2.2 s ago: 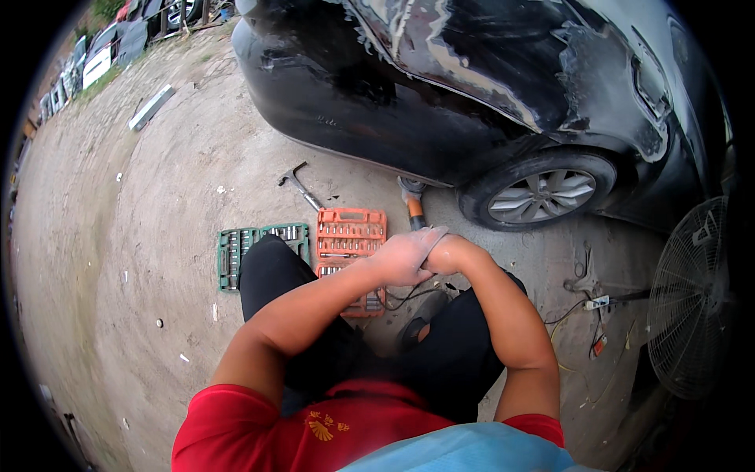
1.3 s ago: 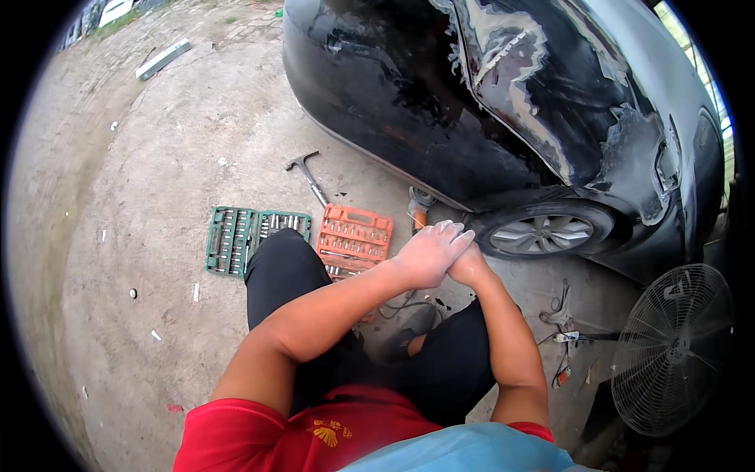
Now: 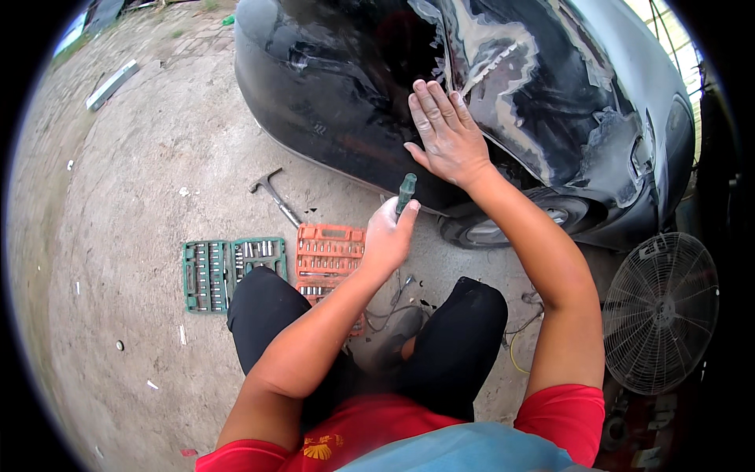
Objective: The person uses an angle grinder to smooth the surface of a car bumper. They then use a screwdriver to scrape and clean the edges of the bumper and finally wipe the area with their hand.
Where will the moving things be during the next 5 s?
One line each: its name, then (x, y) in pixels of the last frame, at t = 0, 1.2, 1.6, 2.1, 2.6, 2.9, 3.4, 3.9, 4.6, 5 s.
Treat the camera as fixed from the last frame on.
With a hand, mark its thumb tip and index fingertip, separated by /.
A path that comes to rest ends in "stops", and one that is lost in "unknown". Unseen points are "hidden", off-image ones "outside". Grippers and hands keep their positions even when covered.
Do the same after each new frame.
green-handled screwdriver: (405, 196) (397, 197) (404, 205) (405, 204) (393, 210) (396, 216) (404, 219) (407, 231) (398, 215) (410, 206)
left hand: (414, 204)/(415, 210) (407, 207)/(403, 221) (412, 213)/(410, 224) (412, 211)/(412, 219) (401, 218)/(399, 230) (404, 223)/(403, 229) (410, 227)/(410, 233) (414, 237)/(412, 245) (407, 220)/(407, 229) (418, 214)/(416, 225)
right hand: (409, 139)/(411, 87) (465, 185)/(490, 143) (417, 154)/(446, 101) (515, 54)/(576, 48) (566, 87)/(613, 94) (554, 75)/(603, 95) (456, 28)/outside (558, 102)/(609, 108) outside (343, 13)/outside

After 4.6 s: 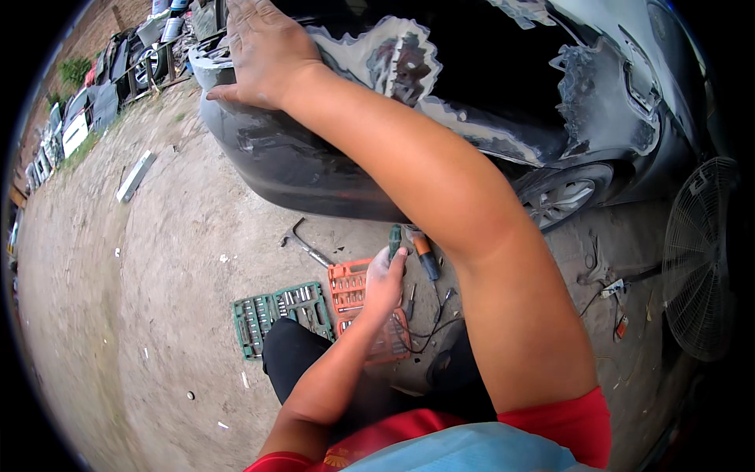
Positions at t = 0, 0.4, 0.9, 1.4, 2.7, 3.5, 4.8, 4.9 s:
green-handled screwdriver: (394, 244) (403, 232) (405, 234) (392, 245) (408, 224) (392, 225) (399, 230) (400, 233)
left hand: (402, 247)/(408, 254) (411, 238)/(416, 248) (411, 240)/(418, 250) (404, 250)/(411, 257) (413, 228)/(420, 235) (401, 231)/(412, 238) (405, 237)/(416, 243) (407, 239)/(417, 246)
right hand: (214, 91)/(218, 14) (240, 104)/(222, 28) (314, 55)/outside (369, 46)/outside (240, 71)/(207, 20) (266, 71)/outside (313, 72)/outside (333, 69)/outside

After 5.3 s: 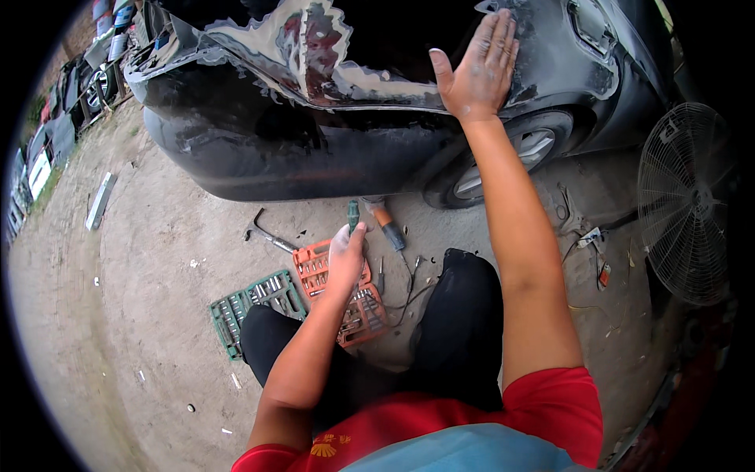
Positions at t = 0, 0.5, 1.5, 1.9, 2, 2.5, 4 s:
green-handled screwdriver: (353, 218) (351, 224) (354, 230) (352, 231) (361, 230) (342, 243) (351, 260)
left hand: (360, 225)/(367, 231) (358, 228)/(368, 234) (359, 236)/(366, 242) (360, 236)/(365, 242) (364, 234)/(368, 241) (350, 247)/(356, 254) (357, 263)/(362, 272)
right hand: (427, 50)/(492, 14) (432, 110)/(495, 94) (544, 74)/(577, 84) (518, 78)/(552, 60) (569, 93)/(587, 98) (572, 72)/(595, 67) (604, 89)/(612, 103)

